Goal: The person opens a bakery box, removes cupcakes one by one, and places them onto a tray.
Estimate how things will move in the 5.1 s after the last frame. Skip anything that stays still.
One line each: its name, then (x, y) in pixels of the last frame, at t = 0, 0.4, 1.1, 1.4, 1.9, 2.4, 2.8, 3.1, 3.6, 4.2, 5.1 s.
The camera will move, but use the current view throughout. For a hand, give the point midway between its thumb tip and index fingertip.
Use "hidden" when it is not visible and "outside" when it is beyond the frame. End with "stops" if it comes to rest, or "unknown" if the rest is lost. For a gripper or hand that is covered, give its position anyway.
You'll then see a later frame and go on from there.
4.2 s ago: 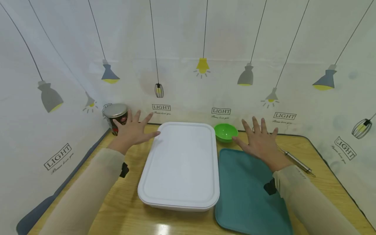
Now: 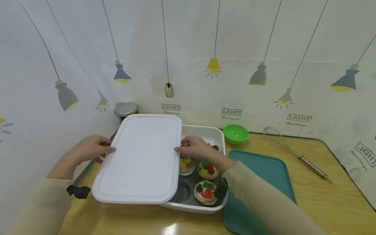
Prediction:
white plastic box lid: (144, 155) (133, 157) (128, 162) (127, 163) (123, 169) (125, 172) stops
left hand: (119, 147) (109, 148) (104, 155) (105, 156) (101, 161) (103, 162) (107, 151) (116, 146) (145, 138) (165, 135) (170, 138)
right hand: (178, 147) (168, 147) (160, 154) (160, 154) (154, 155) (153, 156) (157, 150) (164, 145) (195, 146) (206, 177) (204, 191)

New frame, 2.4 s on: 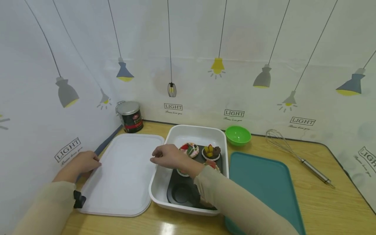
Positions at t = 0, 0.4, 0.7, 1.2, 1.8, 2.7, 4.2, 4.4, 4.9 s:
cupcake with strawberry, leaf and dark berry: (211, 198) (211, 198) (211, 198) (211, 198) (211, 198) (212, 196) (252, 150) (252, 150) (248, 155)
left hand: (104, 161) (108, 150) (117, 145) (146, 138) (167, 135) (172, 138) stops
right hand: (154, 156) (159, 150) (166, 145) (197, 147) (208, 179) (206, 193) (243, 147) (243, 146) (241, 150)

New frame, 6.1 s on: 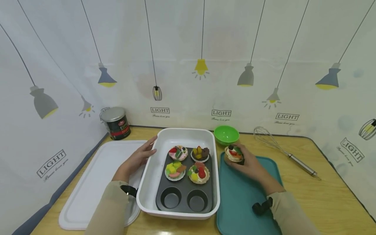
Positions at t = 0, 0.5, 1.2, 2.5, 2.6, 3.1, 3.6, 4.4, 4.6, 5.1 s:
right hand: (229, 151) (228, 152) (227, 148) (197, 166) (196, 167) (195, 171) stops

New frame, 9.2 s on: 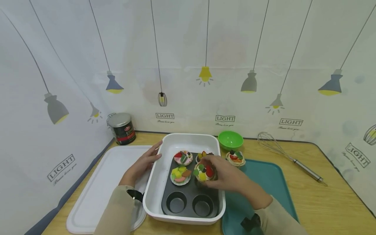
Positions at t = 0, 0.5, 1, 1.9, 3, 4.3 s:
cupcake with red, yellow and green fruit: (204, 172) (211, 168) (220, 164) (256, 157) (257, 164) (256, 163)
right hand: (201, 169) (208, 165) (215, 162) (248, 153) (251, 159) (250, 158)

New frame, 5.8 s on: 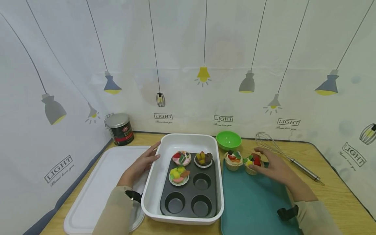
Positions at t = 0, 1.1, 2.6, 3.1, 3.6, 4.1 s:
right hand: (250, 155) (205, 137) (176, 168) (176, 173) (174, 177) (174, 176)

